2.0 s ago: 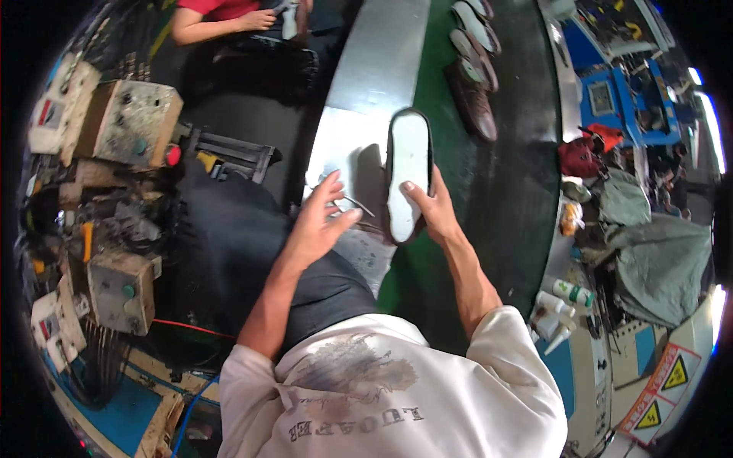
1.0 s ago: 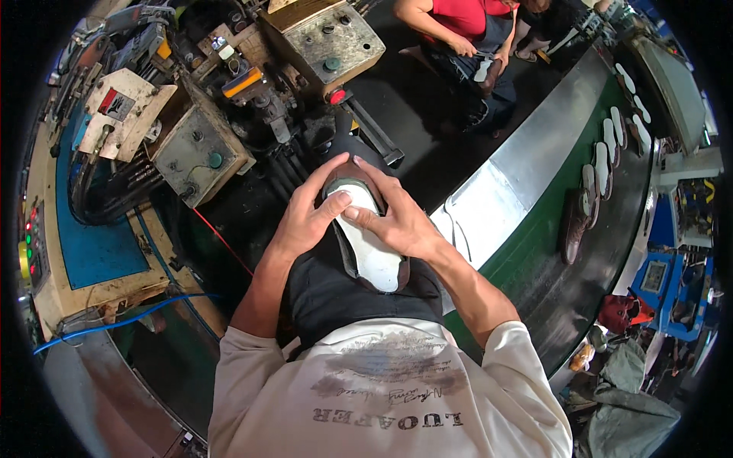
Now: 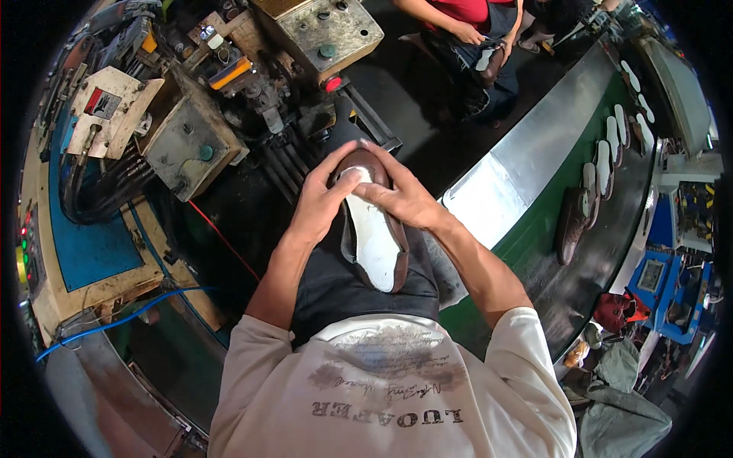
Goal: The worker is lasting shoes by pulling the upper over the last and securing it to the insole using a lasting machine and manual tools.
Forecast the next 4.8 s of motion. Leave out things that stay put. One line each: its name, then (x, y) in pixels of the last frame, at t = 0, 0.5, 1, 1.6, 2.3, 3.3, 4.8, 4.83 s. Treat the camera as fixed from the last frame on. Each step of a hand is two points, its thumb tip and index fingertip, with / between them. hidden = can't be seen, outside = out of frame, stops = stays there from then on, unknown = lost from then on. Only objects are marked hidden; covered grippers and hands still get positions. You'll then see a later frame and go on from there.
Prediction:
brown leather shoe on a last with white insole: (372, 221) (377, 220) (375, 215) (358, 199) (265, 74) (193, 36) (179, 13) (179, 13)
left hand: (355, 174)/(357, 149) (371, 190)/(355, 159) (361, 244)/(352, 204) (326, 156)/(316, 136) (147, 175)/(139, 166) (113, 172)/(104, 164) (108, 169)/(94, 176) (108, 168)/(91, 176)
right hand: (359, 190)/(364, 145) (370, 179)/(379, 153) (399, 243)/(396, 209) (378, 268)/(358, 235) (311, 171)/(285, 121) (215, 95)/(196, 58) (446, 213)/(459, 193) (479, 238)/(494, 220)

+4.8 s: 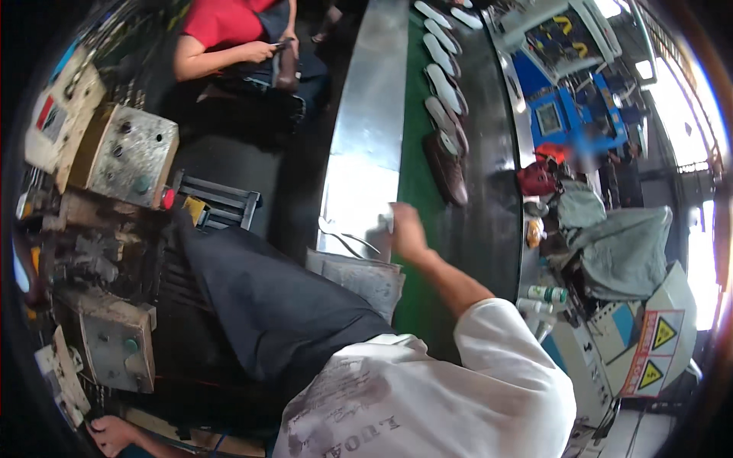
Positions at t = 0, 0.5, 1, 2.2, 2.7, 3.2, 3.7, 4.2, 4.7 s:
brown leather shoe on a last with white insole: (446, 168) (443, 163) (434, 192) (259, 369) (258, 365) (262, 352) (274, 324) (269, 311) (248, 309)
right hand: (375, 231)/(376, 207) (437, 197)/(460, 175) (431, 210)/(412, 215) (258, 335)/(234, 277) (243, 333)/(219, 282) (258, 327)/(211, 266) (247, 291)/(222, 256) (283, 306)/(271, 260) (317, 330)/(281, 327)

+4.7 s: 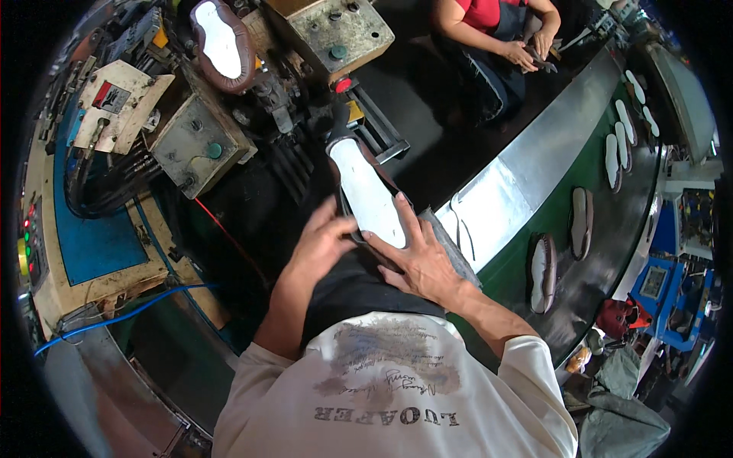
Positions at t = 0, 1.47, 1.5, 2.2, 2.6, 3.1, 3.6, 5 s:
brown leather shoe on a last with white insole: (222, 45) (191, 216) (195, 222) (264, 239) (288, 198) (280, 177) (298, 225) (143, 325)
brown leather shoe on a last with white insole: (366, 192) (216, 23) (215, 26) (210, 18) outside (198, 6) stops
brown leather shoe on a last with white insole: (543, 274) hidden hidden hidden hidden hidden hidden (518, 286)
left hand: (355, 222)/(352, 190) (154, 258)/(188, 201) (159, 265)/(191, 209) (228, 263)/(245, 225) (250, 205)/(260, 178) (256, 190)/(233, 162) (288, 258)/(252, 222) (368, 191)/(370, 176)
right hand: (387, 268)/(367, 237) (234, 83)/(212, 53) (233, 86)/(212, 55) (234, 72)/(207, 43) (205, 36)/(181, 14) (185, 67)/(181, 18) (257, 197)/(265, 148) (518, 270)/(532, 267)

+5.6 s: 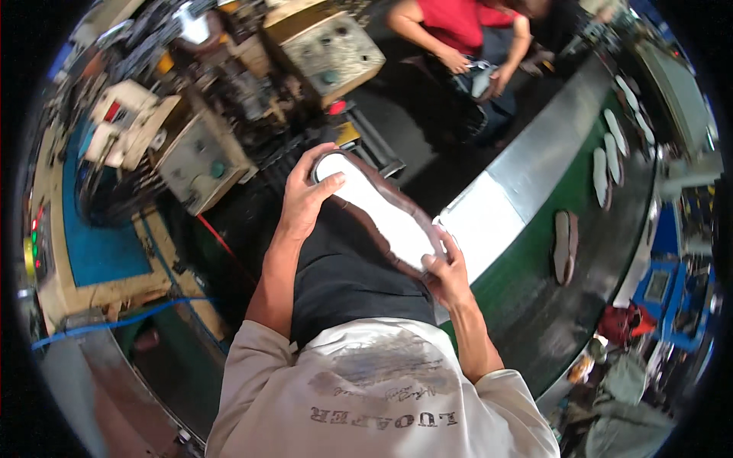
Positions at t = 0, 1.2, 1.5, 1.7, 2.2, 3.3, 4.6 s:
brown leather shoe on a last with white insole: (197, 27) (197, 27) (197, 27) (197, 27) (197, 27) (160, 229) (220, 181)
brown leather shoe on a last with white insole: (378, 214) (368, 233) (355, 222) (354, 211) (347, 208) (203, 51) hidden
left hand: (340, 174)/(334, 148) (349, 199)/(340, 178) (348, 190)/(331, 174) (337, 180)/(318, 163) (311, 173)/(315, 170) (157, 267)/(204, 223) (219, 199)/(237, 190)
right hand: (423, 251)/(428, 224) (372, 190)/(375, 176) (356, 254)/(374, 199) (369, 279)/(351, 244) (375, 270)/(354, 246) (235, 106)/(218, 77) (177, 70)/(168, 36)

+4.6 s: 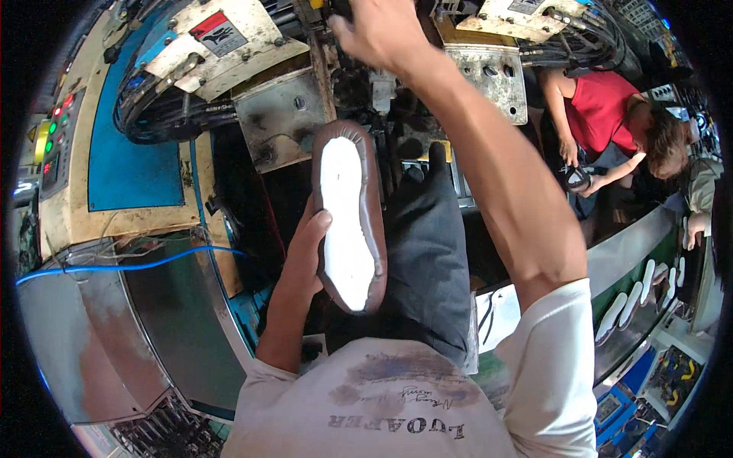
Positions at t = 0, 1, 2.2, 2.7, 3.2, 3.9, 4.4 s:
brown leather shoe on a last with white insole: (349, 218) (453, 324) (428, 317) (419, 304) (413, 298) stops
metal lasting pliers: (487, 317) (487, 317) (489, 304) (501, 310) (413, 297) (427, 294) (413, 303)
left hand: (322, 210)/(335, 191) (409, 284)/(408, 237) (406, 297)/(390, 246) (405, 308)/(389, 254) (398, 307)/(385, 255) (399, 287)/(388, 253) (402, 308)/(389, 255)
right hand: (332, 15)/outside (447, 293)/(443, 253) (488, 309)/(506, 300) (499, 317)/(489, 319) (435, 314)/(436, 299) (438, 316)/(447, 312) (418, 317)/(428, 309)

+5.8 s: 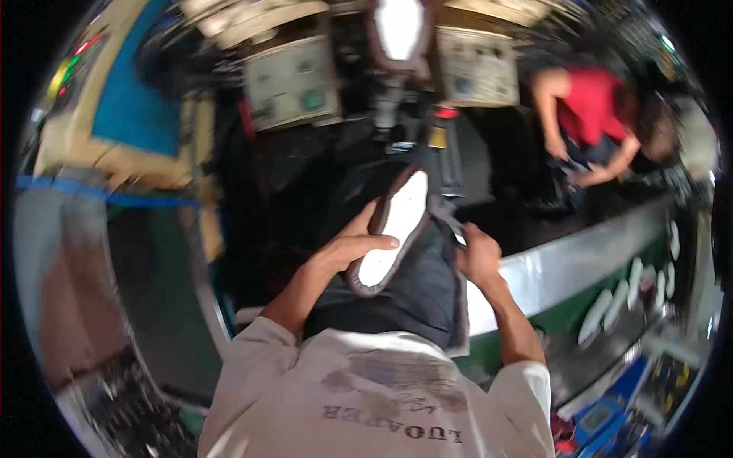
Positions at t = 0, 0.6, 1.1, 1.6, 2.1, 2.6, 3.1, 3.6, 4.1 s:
brown leather shoe on a last with white insole: (391, 229) (157, 260) (160, 262) (160, 262) (160, 262) hidden hidden hidden hidden
brown leather shoe on a last with white insole: (400, 30) (400, 30) (400, 30) (394, 11) (464, 240) (467, 286) (465, 284) (463, 286) (497, 290)
metal lasting pliers: (452, 227) (467, 229) (459, 232) (496, 296) (492, 289) (512, 311) (534, 292) (501, 287) hidden
left hand: (400, 242)/(390, 197) (173, 273)/(161, 258) (282, 92)/(288, 80) (390, 15)/outside (459, 262)/(471, 212) (479, 295)/(484, 271) (475, 295)/(482, 267) (474, 296)/(482, 267) (452, 314)/(503, 290)
right hand: (459, 242)/(464, 233) (455, 244)/(456, 241) (447, 238)/(448, 240) (491, 304)/(501, 297) (501, 297)/(492, 290) (528, 304)/(513, 304) (527, 296)/(516, 297) (492, 302)/(499, 304) (558, 309)/(541, 271)

